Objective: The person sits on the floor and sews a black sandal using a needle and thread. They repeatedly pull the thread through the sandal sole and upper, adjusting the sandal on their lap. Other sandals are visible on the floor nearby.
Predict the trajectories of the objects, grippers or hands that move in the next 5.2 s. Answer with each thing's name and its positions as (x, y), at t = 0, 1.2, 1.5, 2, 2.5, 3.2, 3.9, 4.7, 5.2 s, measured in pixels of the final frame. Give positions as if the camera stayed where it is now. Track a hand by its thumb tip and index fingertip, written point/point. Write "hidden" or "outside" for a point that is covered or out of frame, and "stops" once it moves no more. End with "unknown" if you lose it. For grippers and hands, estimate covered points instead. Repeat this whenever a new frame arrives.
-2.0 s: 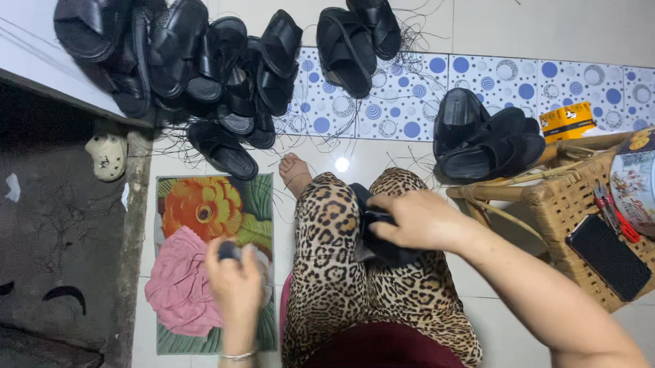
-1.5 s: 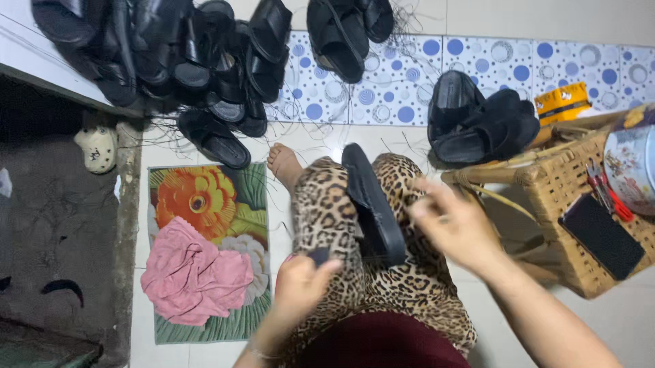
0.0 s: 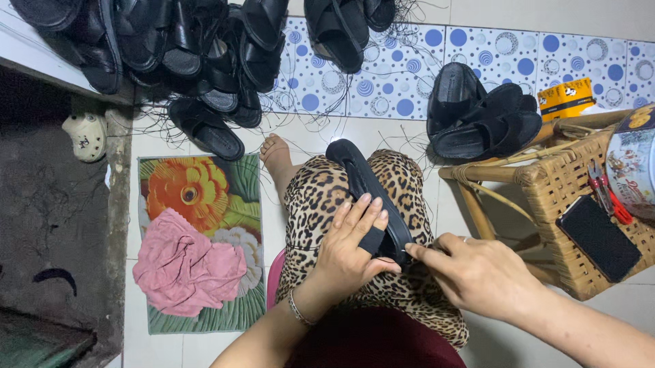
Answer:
sewing awl needle: (418, 248) (399, 250) (403, 251) (406, 255) (406, 254) (479, 264) (458, 272) (503, 223) (450, 239)
black sewing thread: hidden hidden hidden (363, 260) (381, 264) (444, 257) (381, 256) (386, 245) (416, 237)
left hand: (402, 270)/(384, 214) (378, 275)/(383, 273) (391, 270)/(396, 255) (374, 263)/(365, 227) (389, 266)/(374, 231) (375, 250)/(374, 203) (375, 259)/(379, 240) (342, 262)/(346, 260) (369, 258)/(373, 227)
right hand: (433, 271)/(411, 250) (416, 268)/(410, 243) (428, 271)/(411, 246) (440, 273)/(411, 253) (439, 274)/(411, 249) (496, 282)/(469, 245) (432, 268)/(424, 273) (487, 208)/(501, 209) (423, 233)/(423, 239)

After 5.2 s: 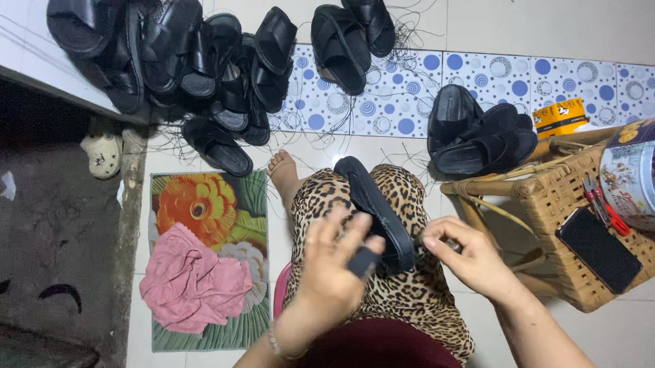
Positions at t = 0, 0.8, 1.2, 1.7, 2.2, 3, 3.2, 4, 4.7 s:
sewing awl needle: (452, 245) (611, 188) (433, 270) (432, 207) (520, 168) (441, 245) (433, 247) (407, 247) (470, 255)
black sewing thread: (420, 243) hidden hidden (359, 243) (374, 253) (389, 252) (389, 251) (389, 247) (444, 249)
left hand: (376, 263)/(379, 232) (380, 281)/(358, 302) (314, 218)/(334, 206) (282, 212)/(299, 210) (218, 229)/(224, 239) (408, 268)/(381, 217) (410, 266)/(384, 218) (375, 259)/(383, 255) (381, 241)/(384, 246)
right hand: (427, 240)/(427, 246) (594, 177)/(595, 166) (429, 276)/(424, 273) (433, 206)/(441, 237) (518, 163)/(512, 137) (449, 262)/(410, 247) (462, 262)/(416, 248) (424, 255)/(411, 236) (509, 274)/(464, 247)

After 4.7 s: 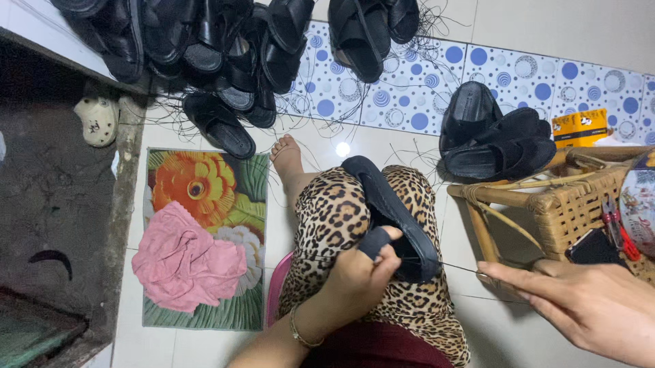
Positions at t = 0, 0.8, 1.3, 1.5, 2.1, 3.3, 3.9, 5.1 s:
black cross-strap sandal: (392, 217) (383, 230) (383, 230) (383, 230) (383, 230) (383, 230) (383, 226) (377, 217)
sewing awl needle: (479, 273) (443, 307) (412, 322) (394, 311) hidden (500, 257) (431, 275) (407, 269)
black sewing thread: (454, 267) (408, 296) (377, 303) (382, 303) (380, 284) (371, 275) hidden hidden
left hand: (390, 256)/(392, 260) (387, 294)/(385, 278) (368, 297)/(360, 310) (380, 315)/(385, 302) (343, 304)/(354, 306) (293, 241)/(279, 248) (395, 292)/(372, 236) (407, 293)/(386, 238)
right hand: (518, 298)/(473, 264) (430, 303)/(427, 313) (409, 321)/(389, 309) (392, 310)/(384, 300) (575, 241)/(576, 225) (494, 233)/(497, 195) (447, 302)/(414, 271) (419, 283)/(427, 274)

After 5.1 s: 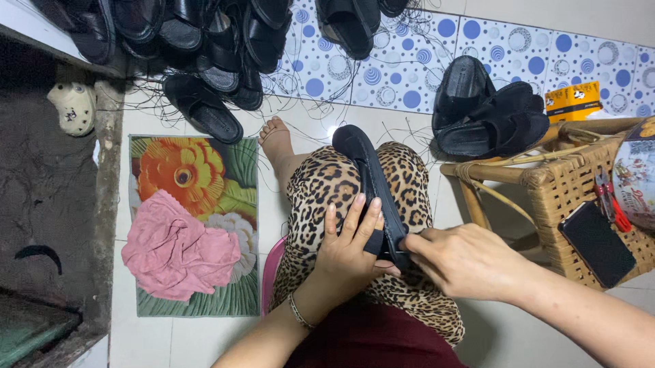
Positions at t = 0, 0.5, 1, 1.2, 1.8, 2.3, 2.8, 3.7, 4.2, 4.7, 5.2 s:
black cross-strap sandal: (372, 196) (377, 202) (383, 206) (381, 203) (378, 203) (378, 203) (378, 203) (378, 203) (378, 203) (378, 203) (372, 199)
sewing awl needle: (403, 248) (406, 254) (423, 257) (484, 265) (440, 269) (456, 267) (449, 255) (402, 276) (620, 189) (427, 261) (442, 229)
black sewing thread: hidden (387, 259) (433, 259) (451, 259) (380, 254) (386, 254) (387, 250) (388, 275) (368, 249) (389, 248) (412, 246)
left hand: (403, 272)/(381, 217) (390, 286)/(387, 284) (396, 262)/(397, 241) (386, 244)/(390, 227) (378, 258)/(376, 230) (372, 257)/(371, 235) (352, 243)/(354, 224) (379, 290)/(385, 272) (234, 223)/(231, 229) (398, 312)/(396, 282) (381, 243)/(354, 261)
right hand: (415, 262)/(423, 253) (421, 263)/(415, 247) (452, 281)/(423, 256) (494, 275)/(464, 233) (424, 271)/(424, 273) (443, 266)/(443, 272) (428, 256)/(422, 263) (397, 280)/(390, 272) (617, 180)/(614, 179) (422, 265)/(417, 253) (431, 218)/(436, 245)

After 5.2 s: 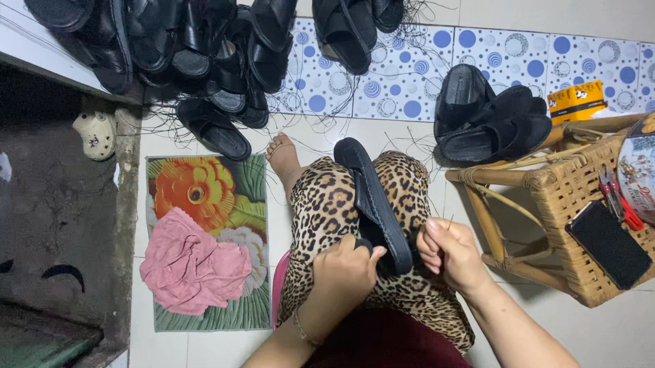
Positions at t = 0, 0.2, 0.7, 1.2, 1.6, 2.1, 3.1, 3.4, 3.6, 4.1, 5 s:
black cross-strap sandal: (374, 206) (377, 209) (375, 209) (402, 185) (402, 185) (395, 191) (382, 200) (382, 198) (380, 195) (378, 194) (380, 200)
sewing awl needle: (442, 233) (441, 227) (374, 217) hidden hidden hidden (422, 260) (420, 259) (418, 258) (412, 257) (400, 260)
black sewing thread: (413, 251) (416, 251) (410, 263) (403, 275) (398, 284) (367, 262) hidden hidden hidden hidden hidden
left hand: (384, 250)/(357, 268) (381, 245)/(356, 260) (257, 254)/(249, 267) (393, 284)/(371, 240) (383, 320)/(358, 327) (288, 279)/(264, 298) (408, 281)/(385, 232) (410, 280)/(386, 233) (411, 276)/(388, 234) (408, 277)/(385, 236) (383, 263)/(390, 256)
right hand: (431, 223)/(438, 249) (426, 216)/(435, 244) (368, 229)/(374, 184) (435, 213)/(442, 173) (437, 210)/(444, 171) (423, 215)/(428, 172) (447, 278)/(419, 256) (447, 276)/(418, 256) (451, 281)/(419, 254) (432, 263)/(419, 258) (422, 268)/(407, 244)

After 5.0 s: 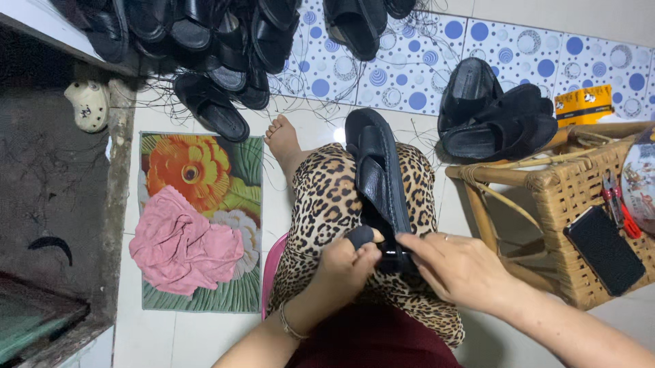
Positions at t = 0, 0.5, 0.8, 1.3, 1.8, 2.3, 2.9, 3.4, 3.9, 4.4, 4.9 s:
sewing awl needle: (395, 252) (406, 253) (413, 253) (392, 253) (463, 264) (449, 290) (444, 258) (451, 258) (439, 284) (403, 260) hidden
black sewing thread: hidden hidden (390, 259) (379, 254) (433, 260) (382, 261) (379, 254) (410, 264) (404, 274) (389, 261) hidden
left hand: (378, 254)/(385, 247) (392, 263)/(396, 237) (378, 256)/(374, 228) (373, 256)/(355, 220) (381, 245)/(379, 206) (365, 244)/(370, 225) (344, 242)/(349, 231) (399, 283)/(386, 273) (403, 274)/(382, 269) (379, 261)/(382, 260) (387, 279)/(402, 281)
right hand: (416, 261)/(403, 236) (427, 268)/(402, 240) (425, 266)/(416, 246) (406, 261)/(406, 245) (473, 280)/(443, 248) (427, 285)/(430, 300) (423, 246)/(423, 245) (434, 265)/(427, 273) (415, 278)/(412, 279) (411, 257)/(404, 252) (456, 223)/(449, 202)

